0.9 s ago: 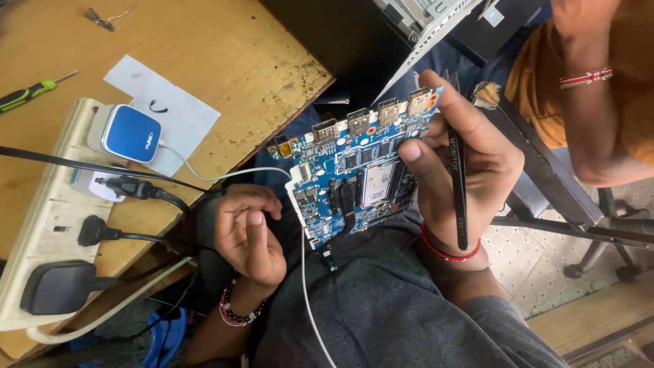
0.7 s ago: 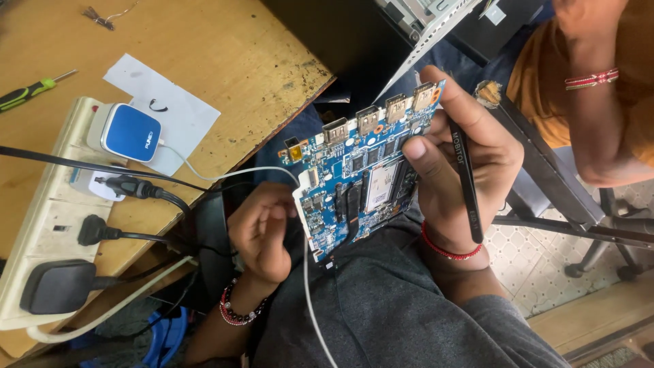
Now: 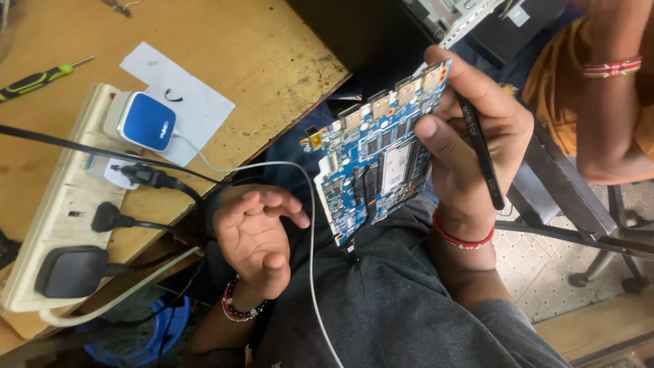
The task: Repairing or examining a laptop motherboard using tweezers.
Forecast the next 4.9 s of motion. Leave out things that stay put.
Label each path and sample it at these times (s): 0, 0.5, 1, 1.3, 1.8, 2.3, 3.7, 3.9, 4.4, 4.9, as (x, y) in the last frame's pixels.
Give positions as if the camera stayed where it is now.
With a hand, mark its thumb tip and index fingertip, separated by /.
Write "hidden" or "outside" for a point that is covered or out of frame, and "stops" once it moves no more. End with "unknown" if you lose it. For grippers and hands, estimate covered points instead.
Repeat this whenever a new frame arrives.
blue laptop motherboard: (378, 158) (285, 196) (311, 188) (311, 184) (338, 188) (332, 184) (332, 181) (329, 181) (331, 182) (336, 185)
black tweezers: (477, 138) (356, 159) (431, 165) (459, 163) (465, 164) (449, 173) (455, 131) (453, 128) (462, 121) (466, 106)
left hand: (274, 254)/(252, 194) (287, 284)/(281, 180) (303, 257)/(323, 181) (306, 271)/(305, 133) (360, 264)/(336, 142) (355, 243)/(339, 148) (345, 259)/(328, 161) (346, 259)/(322, 152) (319, 245)/(317, 159) (258, 223)/(270, 175)
right hand: (414, 121)/(444, 55) (314, 162)/(308, 95) (414, 161)/(408, 113) (400, 167)/(437, 136) (397, 161)/(410, 127) (378, 160)/(388, 128) (382, 135)/(388, 112) (383, 137)/(389, 109) (395, 125)/(400, 108) (416, 122)/(418, 106)

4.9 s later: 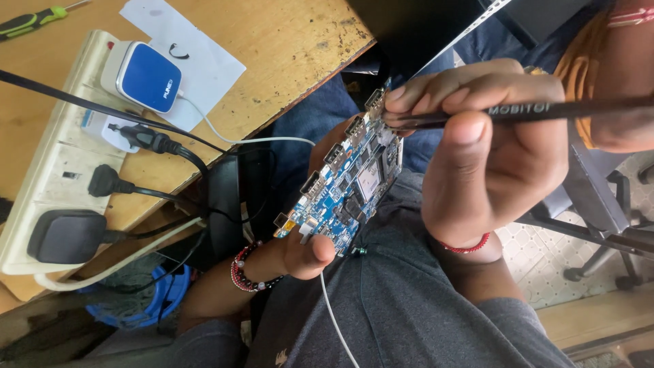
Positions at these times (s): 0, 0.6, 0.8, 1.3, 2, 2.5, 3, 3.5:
blue laptop motherboard: (347, 178) (346, 178) (346, 177) (326, 171) (322, 170) (324, 172) (325, 179) (327, 177)
black tweezers: (526, 111) (510, 77) (516, 84) (528, 143) (473, 143) (469, 143) (467, 145) (459, 171)
left hand: (266, 210)/(281, 162) (299, 223)/(322, 167) (299, 233)/(325, 175) (288, 234)/(322, 177) (275, 217)/(321, 170) (283, 220)/(327, 170) (284, 221)/(334, 155) (287, 217)/(334, 164)
right hand: (466, 125)/(464, 107) (513, 81)/(470, 110) (512, 103)/(482, 105) (478, 132)/(484, 114) (410, 139)/(421, 136) (404, 139)/(413, 135) (423, 139)/(432, 133) (435, 155)/(415, 131)

